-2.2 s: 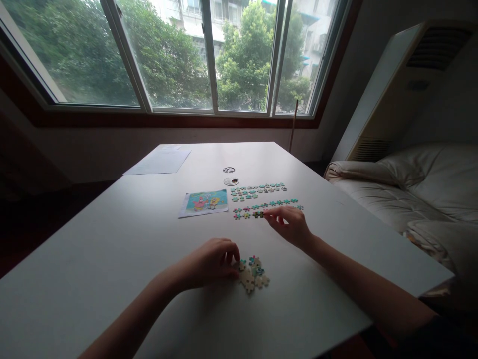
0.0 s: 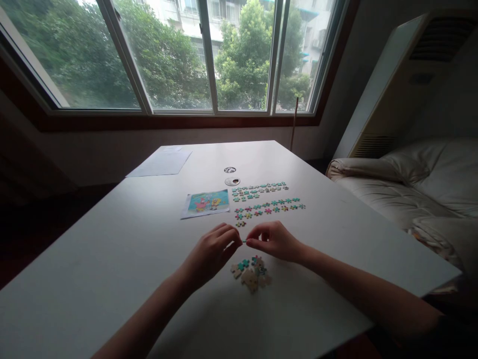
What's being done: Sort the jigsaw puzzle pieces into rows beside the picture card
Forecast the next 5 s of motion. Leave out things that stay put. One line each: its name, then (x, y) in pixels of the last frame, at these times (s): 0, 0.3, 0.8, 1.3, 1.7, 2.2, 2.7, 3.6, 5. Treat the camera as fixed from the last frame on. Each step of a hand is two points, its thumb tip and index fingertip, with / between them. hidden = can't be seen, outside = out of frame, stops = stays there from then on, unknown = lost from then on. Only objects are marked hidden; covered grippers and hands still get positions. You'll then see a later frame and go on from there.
light teal jigsaw piece: (244, 242) (244, 240) (258, 212) (253, 223) stops
green jigsaw edge piece: (236, 270) (236, 270) (235, 270) (235, 270) (234, 269) (232, 265) (236, 230) (244, 240) (244, 234)
left hand: (240, 243)/(240, 248) (240, 244)/(241, 241) (236, 283)/(230, 264) (235, 280)/(233, 266) (234, 275)/(233, 265) (230, 270)/(231, 269) (235, 229)/(234, 237) (241, 239)/(239, 245) (245, 242)/(243, 245)
right hand: (248, 243)/(248, 244) (249, 239)/(249, 240) (267, 216)/(264, 215) (260, 221)/(259, 222) (260, 221)/(257, 221) (258, 222)/(255, 222) (250, 237)/(249, 235) (253, 240)/(250, 240) (251, 240)/(248, 231)

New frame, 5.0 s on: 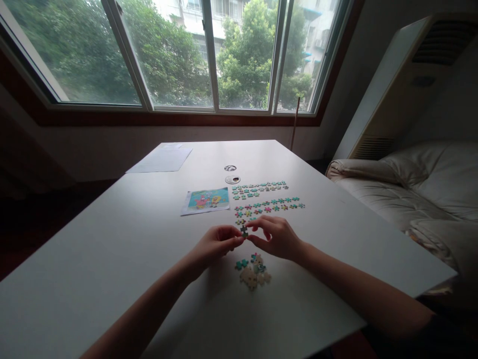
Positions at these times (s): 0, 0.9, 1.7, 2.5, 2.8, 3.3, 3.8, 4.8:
green jigsaw edge piece: (244, 230) (264, 192) (261, 194) stops
teal jigsaw piece: (241, 264) (240, 263) (239, 263) (241, 260) (241, 261) (244, 242) (245, 240) (260, 211)
left hand: (245, 239)/(243, 242) (239, 257)/(238, 259) (236, 258)/(236, 259) (233, 262)/(235, 261) (232, 261)/(236, 259) (238, 246)/(238, 246) (244, 243)/(241, 241) (243, 264)/(259, 262)
right hand: (251, 237)/(248, 228) (266, 196)/(265, 192) (265, 195)/(263, 193) (254, 247)/(248, 247) (254, 248)/(248, 247) (253, 245)/(249, 243) (252, 241)/(249, 240) (270, 213)/(268, 212)

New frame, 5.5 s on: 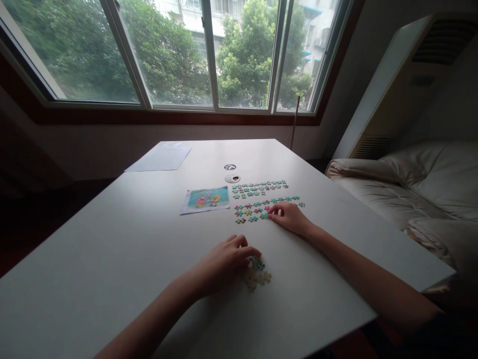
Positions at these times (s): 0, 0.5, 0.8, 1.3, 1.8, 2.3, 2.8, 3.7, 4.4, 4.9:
red and green jigsaw piece: hidden (252, 256) (252, 256) (246, 235) (247, 235) (248, 235) (251, 226) (267, 206) (276, 214) (276, 214)
teal and magenta jigsaw piece: hidden hidden hidden (245, 263) (245, 263) (245, 263) (245, 263) (242, 260) (239, 254) (239, 254)
left hand: (247, 261)/(263, 260) (251, 260)/(258, 259) (251, 257)/(258, 259) (247, 232)/(247, 238) (248, 233)/(248, 237) (248, 237)/(250, 232) (242, 234)/(244, 230) (238, 262)/(245, 261) (236, 256)/(244, 254) (234, 254)/(239, 253)
right hand: (271, 216)/(269, 215) (271, 215)/(267, 213) (270, 216)/(267, 215) (260, 229)/(256, 224) (254, 241)/(250, 230) (258, 235)/(251, 230) (262, 227)/(258, 227) (276, 209)/(273, 207) (281, 214)/(280, 214) (279, 212)/(277, 213)

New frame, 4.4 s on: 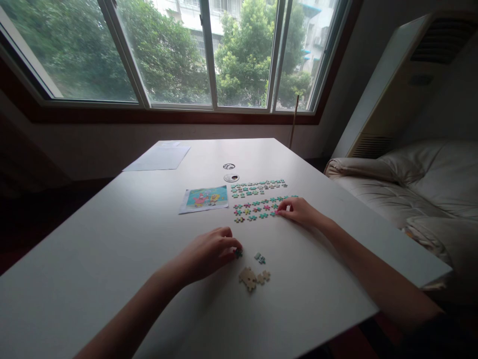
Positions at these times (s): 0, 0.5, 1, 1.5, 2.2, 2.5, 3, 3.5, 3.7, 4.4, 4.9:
teal and magenta jigsaw piece: (238, 252) (237, 252) (235, 254) (246, 236) (263, 210) (265, 207) (280, 205) (285, 210) stops
blue-green jigsaw edge piece: (260, 258) (260, 258) (260, 258) (260, 258) (260, 258) (250, 250) (236, 249) (234, 251) (234, 250) (239, 246) (246, 239)
left hand: (234, 254)/(242, 253) (232, 253)/(237, 252) (230, 254)/(232, 254) (248, 240)/(243, 236) (244, 254)/(259, 250) (240, 254)/(253, 252) (232, 248)/(235, 247) (228, 249)/(231, 251) (228, 249)/(229, 251) (234, 246)/(234, 248) (245, 241)/(242, 242)
right hand: (280, 212)/(278, 212) (277, 210)/(276, 211) (264, 224)/(262, 224) (256, 237)/(254, 234) (271, 212)/(268, 210) (274, 211)/(271, 209) (282, 207)/(281, 207) (288, 211)/(288, 212) (289, 210)/(288, 211) (257, 239)/(255, 238) (252, 240)/(252, 240)

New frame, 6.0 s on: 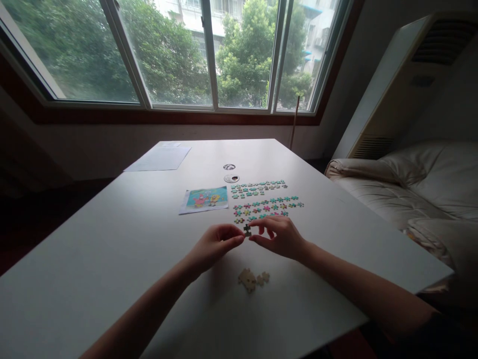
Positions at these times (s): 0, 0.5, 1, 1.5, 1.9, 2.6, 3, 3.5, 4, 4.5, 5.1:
blue-green jigsaw edge piece: (247, 229) (260, 212) (268, 191) stops
pink jigsaw piece: (249, 280) (248, 278) (247, 275) (244, 260) (246, 258) (245, 259) (242, 260) (239, 252) (247, 237) (247, 240) (251, 241)
left hand: (245, 237)/(244, 241) (248, 291)/(255, 271) (246, 284)/(252, 277) (241, 258)/(245, 261) (243, 263)/(250, 259) (243, 263)/(249, 262) (239, 263)/(244, 262) (235, 256)/(238, 253) (250, 239)/(244, 231) (248, 239)/(242, 230) (248, 241)/(243, 234)
right hand: (253, 239)/(251, 227) (265, 219)/(264, 210) (271, 197)/(270, 191) (268, 194)/(270, 192) (272, 192)/(271, 191) (281, 194)/(281, 195) (285, 197)/(285, 197) (271, 213)/(267, 213) (253, 245)/(249, 234) (257, 242)/(253, 238) (261, 238)/(257, 238)

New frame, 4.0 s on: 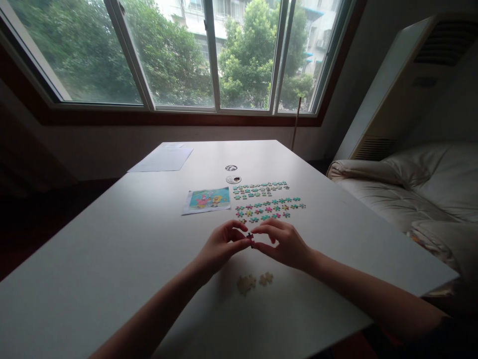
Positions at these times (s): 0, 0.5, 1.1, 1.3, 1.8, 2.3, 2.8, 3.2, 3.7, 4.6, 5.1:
pink jigsaw piece: (250, 237) (251, 240) (255, 242) (265, 217) (266, 213) (263, 213) (257, 213) (254, 239) (252, 241) (272, 211) (283, 204)
tan-backed jigsaw piece: (243, 287) (243, 287) (243, 287) (243, 287) (243, 287) (243, 287) (243, 287) (243, 287) (243, 287) (243, 287) (244, 272)
left hand: (253, 240)/(247, 232) (252, 239)/(246, 231) (252, 242)/(247, 235) (251, 275)/(246, 264) (244, 294)/(246, 278) (241, 287)/(244, 277) (241, 281)/(242, 277) (247, 244)/(246, 243) (249, 246)/(249, 244) (241, 279)/(243, 261) (235, 277)/(241, 267)
right hand: (257, 246)/(253, 235) (261, 243)/(257, 238) (264, 239)/(261, 239) (275, 221)/(273, 221) (275, 217)/(272, 218) (264, 216)/(263, 214) (259, 217)/(260, 216) (262, 238)/(262, 238) (260, 245)/(260, 241) (280, 216)/(277, 215) (291, 208)/(289, 207)

